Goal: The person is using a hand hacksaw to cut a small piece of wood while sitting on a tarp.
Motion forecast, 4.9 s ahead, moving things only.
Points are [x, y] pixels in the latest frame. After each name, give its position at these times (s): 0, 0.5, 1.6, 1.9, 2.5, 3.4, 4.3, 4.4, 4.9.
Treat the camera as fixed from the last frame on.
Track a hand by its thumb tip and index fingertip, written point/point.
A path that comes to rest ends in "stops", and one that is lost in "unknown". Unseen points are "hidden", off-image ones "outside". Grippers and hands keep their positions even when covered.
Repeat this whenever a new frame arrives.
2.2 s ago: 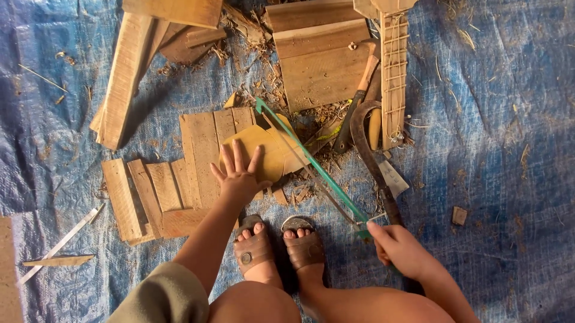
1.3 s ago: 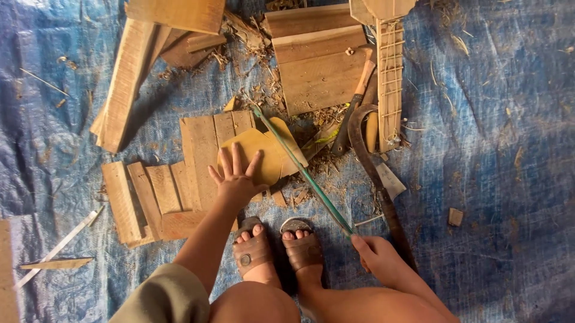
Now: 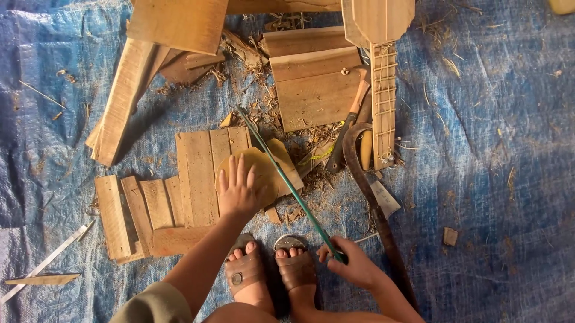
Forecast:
green hacksaw: [291, 187] [297, 182] [278, 178] [278, 177] [293, 173] [305, 185] [307, 197] [305, 189] [284, 177]
left hand: [266, 185]/[251, 168] [266, 188]/[256, 162] [265, 188]/[255, 162] [264, 188]/[255, 162] [263, 189]/[256, 162] [268, 191]/[262, 163] [268, 188]/[262, 161] [268, 190]/[263, 162] [266, 185]/[257, 159]
right hand: [326, 258]/[325, 259] [334, 242]/[327, 244] [316, 247]/[318, 254] [316, 247]/[322, 255] [329, 218]/[323, 234] [352, 236]/[354, 259] [352, 268]/[342, 267] [348, 255]/[346, 266] [320, 251]/[326, 256]

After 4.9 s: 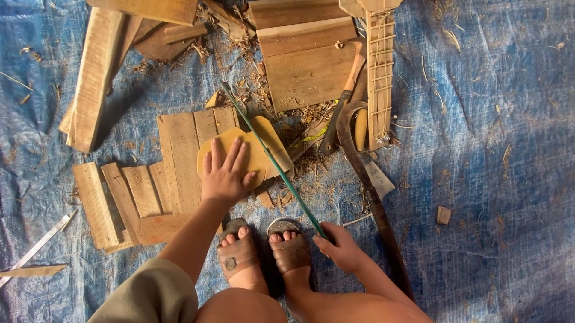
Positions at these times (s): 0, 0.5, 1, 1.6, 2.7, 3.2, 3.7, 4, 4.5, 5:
green hacksaw: [275, 163] [294, 182] [270, 140] [306, 185] [285, 162] [284, 158] [278, 160] [279, 152] [296, 138] [293, 144]
left hand: [256, 173]/[245, 145] [257, 174]/[246, 145] [257, 178]/[248, 149] [258, 174]/[249, 145] [263, 179]/[254, 149] [260, 177]/[249, 148] [259, 177]/[243, 147] [262, 175]/[240, 145] [268, 177]/[273, 152] [257, 176]/[244, 147]
right hand: [315, 239]/[320, 244] [342, 257]/[343, 264] [306, 197]/[299, 209] [362, 259]/[360, 267] [325, 212]/[322, 225] [329, 217]/[322, 224] [324, 226]/[328, 232] [322, 225]/[325, 232] [333, 220]/[333, 228] [335, 227]/[334, 229]

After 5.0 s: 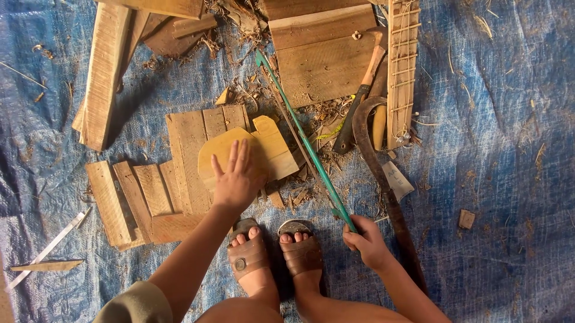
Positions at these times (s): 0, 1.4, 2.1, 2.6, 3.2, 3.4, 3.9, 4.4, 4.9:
green hacksaw: [305, 144] [304, 147] [302, 149] [300, 148] [275, 147] [271, 147] [268, 151] [274, 147] [301, 191]
yellow guitar-shaped wood piece: [248, 157] [247, 157] [243, 157] [244, 157] [253, 171] stops
left hand: [267, 177]/[254, 146] [249, 164]/[250, 157] [226, 153]/[228, 150] [200, 144]/[195, 126] [269, 187]/[240, 153] [269, 187]/[240, 155] [274, 191]/[241, 156] [277, 197]/[242, 153] [275, 197]/[245, 152]
right hand: [347, 235]/[346, 237] [347, 235]/[347, 238] [346, 235]/[347, 237] [345, 235]/[344, 237] [324, 220]/[327, 231] [321, 220]/[325, 232] [314, 220]/[320, 232] [313, 222]/[316, 236] [343, 270]/[344, 274]

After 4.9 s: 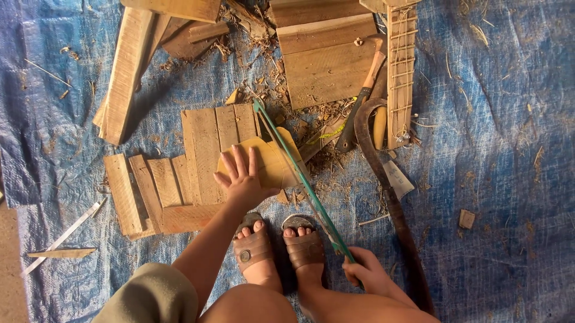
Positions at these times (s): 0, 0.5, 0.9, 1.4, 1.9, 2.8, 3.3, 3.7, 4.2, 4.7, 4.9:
green hacksaw: [305, 187] [302, 152] [301, 164] [299, 149] [299, 175] [297, 162] [317, 156] [303, 141] [313, 167] [291, 133] [306, 167]
yellow guitar-shaped wood piece: [261, 164] [270, 159] [269, 158] [266, 160] [261, 159] [263, 147] [269, 143] [271, 141] [275, 147] [272, 151] [271, 153]
left hand: [280, 191]/[253, 148] [283, 194]/[261, 144] [284, 186]/[263, 139] [279, 191]/[261, 142] [277, 188]/[257, 140] [277, 180]/[262, 133] [283, 173]/[273, 128] [284, 170]/[272, 128] [288, 180]/[276, 134] [285, 179]/[273, 136] [286, 177]/[272, 137]
right hand: [345, 264]/[346, 267] [330, 217]/[324, 220] [336, 241]/[342, 247] [328, 208]/[328, 217] [338, 254]/[342, 259] [326, 237]/[331, 244] [344, 225]/[354, 245] [332, 220]/[337, 230] [348, 247]/[351, 255] [316, 208]/[318, 225] [338, 246]/[342, 261]

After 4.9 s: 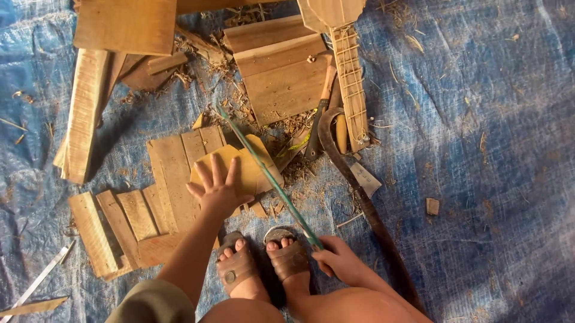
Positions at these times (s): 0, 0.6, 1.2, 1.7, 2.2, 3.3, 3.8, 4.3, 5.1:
green hacksaw: [271, 180] [248, 146] [259, 158] [281, 191] [280, 182] [267, 181] [289, 197] [290, 193] [286, 188]
yellow guitar-shaped wood piece: [236, 172] [238, 174] [237, 177] [232, 174] [229, 171] [229, 168] [230, 171] [229, 174] [213, 159]
left hand: [254, 194]/[235, 157] [258, 199]/[239, 159] [255, 204]/[244, 162] [253, 197]/[239, 160] [251, 195]/[237, 160] [248, 192]/[234, 156] [249, 195]/[232, 156] [219, 154]/[194, 164] [200, 144]/[186, 149]
right hand: [312, 253]/[318, 266] [284, 213]/[285, 226] [292, 216]/[290, 221] [318, 257]/[321, 261] [322, 232]/[324, 238] [310, 247]/[315, 252] [331, 252]/[333, 262] [334, 254]/[324, 258] [342, 268]/[340, 269]

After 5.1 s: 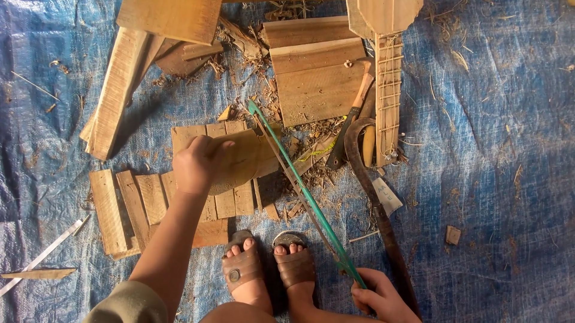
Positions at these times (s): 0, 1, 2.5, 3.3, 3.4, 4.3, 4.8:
green hacksaw: [306, 197] [302, 207] [291, 172] [289, 170] [294, 181] [290, 166] [293, 189]
yellow guitar-shaped wood piece: [239, 160] [247, 183] [266, 177] [262, 177] [261, 179] [264, 190] [264, 185]
left hand: [227, 143]/[214, 146] [228, 167]/[218, 147] [274, 183]/[262, 157] [268, 179]/[257, 153] [269, 179]/[259, 153] [273, 190]/[262, 163] [273, 185]/[256, 161]
right hand: [354, 290]/[353, 291] [347, 283]/[335, 279] [320, 249]/[326, 257] [317, 249]/[325, 256] [326, 256]/[330, 261] [315, 243]/[316, 249] [325, 266]/[332, 273]

